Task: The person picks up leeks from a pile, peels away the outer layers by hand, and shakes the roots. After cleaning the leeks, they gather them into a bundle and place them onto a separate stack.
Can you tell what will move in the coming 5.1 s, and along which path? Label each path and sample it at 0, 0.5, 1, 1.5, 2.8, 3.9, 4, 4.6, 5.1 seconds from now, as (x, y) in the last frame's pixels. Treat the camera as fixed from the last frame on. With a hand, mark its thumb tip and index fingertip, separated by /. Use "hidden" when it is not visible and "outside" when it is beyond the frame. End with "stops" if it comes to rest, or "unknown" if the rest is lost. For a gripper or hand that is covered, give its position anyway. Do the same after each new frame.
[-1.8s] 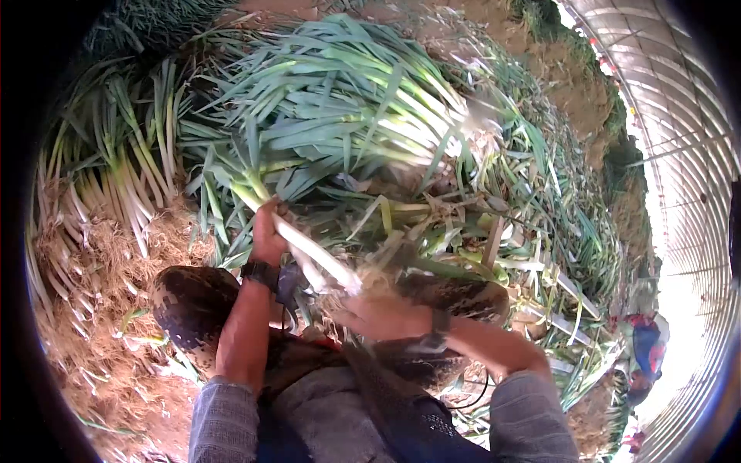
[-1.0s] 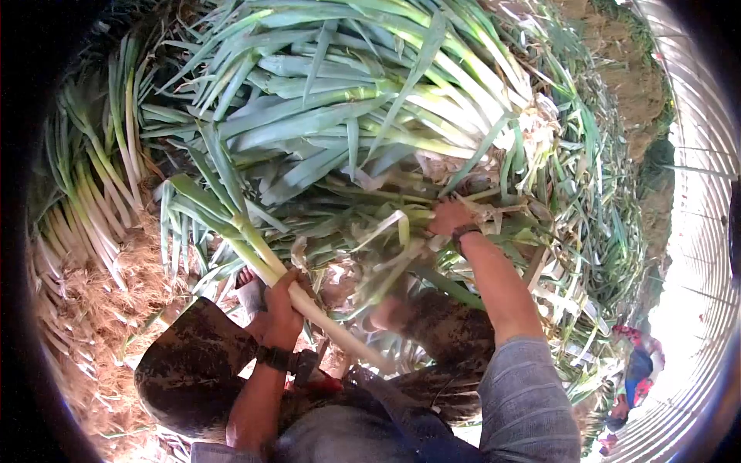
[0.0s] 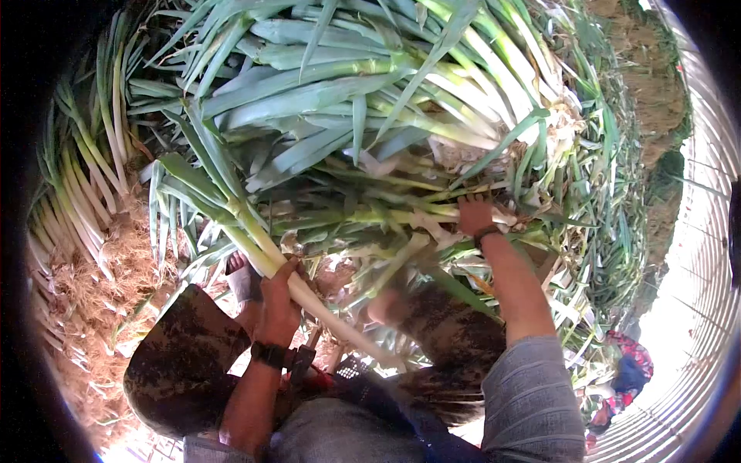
bunch of leeks: (264, 252) (264, 253) (263, 262) (244, 277) (232, 308) (228, 271) (228, 269) (223, 252) (216, 335)
single leek: (399, 215) (391, 232) (449, 177) (624, 297) (281, 267) (263, 279) (263, 287) (284, 303) hidden
left hand: (292, 259)/(292, 261) (294, 261)/(294, 259) (284, 257)/(291, 257) (266, 278)/(273, 276) (239, 267)/(256, 249) (219, 253)/(227, 234) (217, 249)/(229, 233) (215, 232)/(217, 204) (209, 289)/(232, 263)
right hand: (457, 222)/(461, 196) (453, 242)/(454, 225) (519, 177)/(489, 150) unknown

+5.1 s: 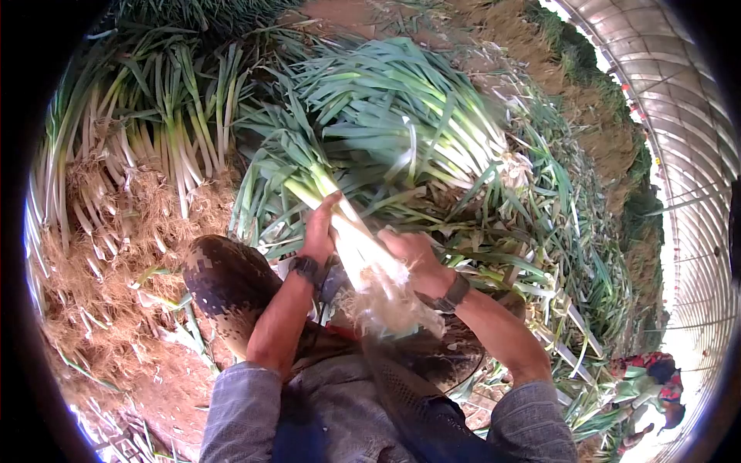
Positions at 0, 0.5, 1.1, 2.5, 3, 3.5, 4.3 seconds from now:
bunch of leeks: (330, 208) (320, 200) (312, 198) (315, 198) (319, 197) (346, 223) (332, 214)
left hand: (333, 187)/(339, 191) (311, 185)/(315, 177) (308, 179)/(315, 183) (311, 175)/(314, 175) (311, 177)/(317, 171) (359, 223)/(369, 231) (353, 233)/(366, 238)
right hand: (379, 248)/(381, 247) (548, 280)/(566, 251) (439, 288)/(445, 286) (409, 306)/(414, 307) (445, 313)/(449, 284) (367, 291)/(374, 260) (354, 299)/(357, 267)

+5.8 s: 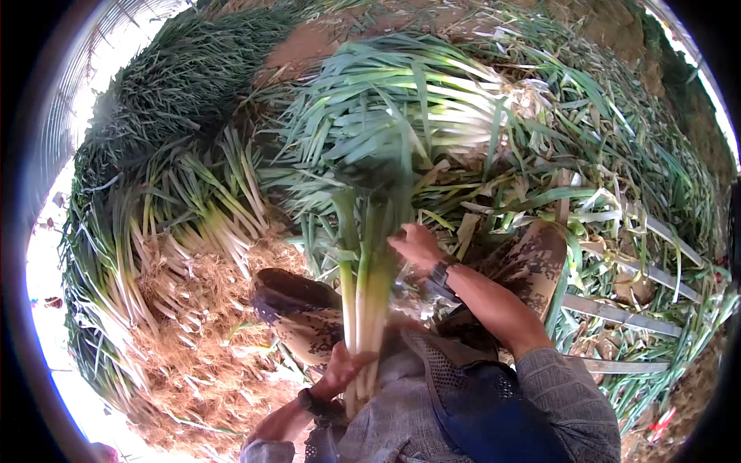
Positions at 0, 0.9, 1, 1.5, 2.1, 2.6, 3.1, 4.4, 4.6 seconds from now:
bunch of leeks: (368, 272) (373, 276) (372, 277) (367, 269) (93, 238) (105, 287) (107, 270) hidden hidden
long green leek leaf: hidden (507, 145) (525, 139) hidden hidden hidden hidden hidden hidden
left hand: (364, 355)/(369, 347) (381, 347)/(376, 341) (381, 347)/(375, 341) (388, 355)/(375, 329) (138, 285)/(142, 267) (131, 315)/(121, 314) (143, 273)/(134, 272) (386, 195)/(390, 194) (391, 199)/(394, 196)
right hand: (390, 235)/(401, 233) (500, 158)/(497, 160) (563, 135)/(545, 136) (388, 273)/(378, 272) (195, 305)/(159, 247) (370, 268)/(366, 240) (427, 215)/(426, 208) (465, 112)/(466, 85) (465, 111)/(471, 88)

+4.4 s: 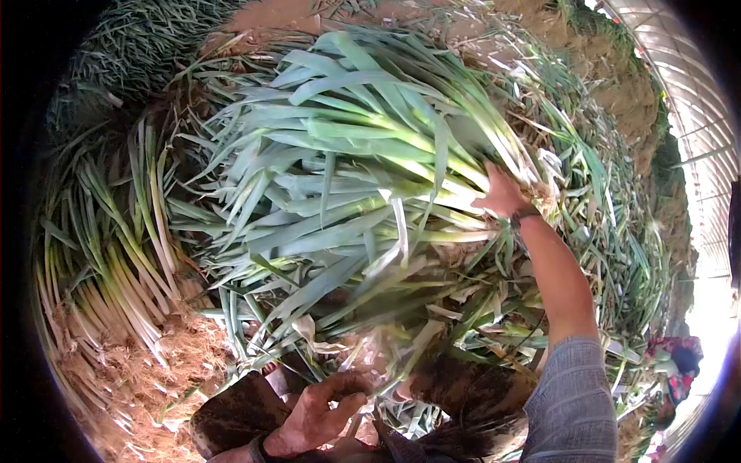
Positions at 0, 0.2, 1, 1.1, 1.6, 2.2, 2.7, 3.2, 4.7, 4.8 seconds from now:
bunch of leeks: (428, 153) (432, 149) (413, 214) (383, 220) (300, 398) (303, 328) (274, 430) (288, 342) (302, 330) (311, 280)
left hand: (361, 398)/(363, 384) (367, 403)/(369, 386) (377, 412)/(376, 396) (375, 407)/(373, 394) (348, 363)/(356, 327) (287, 253)/(313, 245) (294, 267)/(309, 253) (297, 272)/(293, 246) (297, 272)/(273, 248) (305, 234)/(287, 209)
right hand: (473, 201)/(487, 157) (475, 202)/(491, 163) (445, 258)/(457, 226) (415, 285)/(418, 259) (356, 399)/(351, 370) outside (404, 458)/(402, 445) outside/(468, 437) (537, 454)/(566, 414) outside/(488, 436)

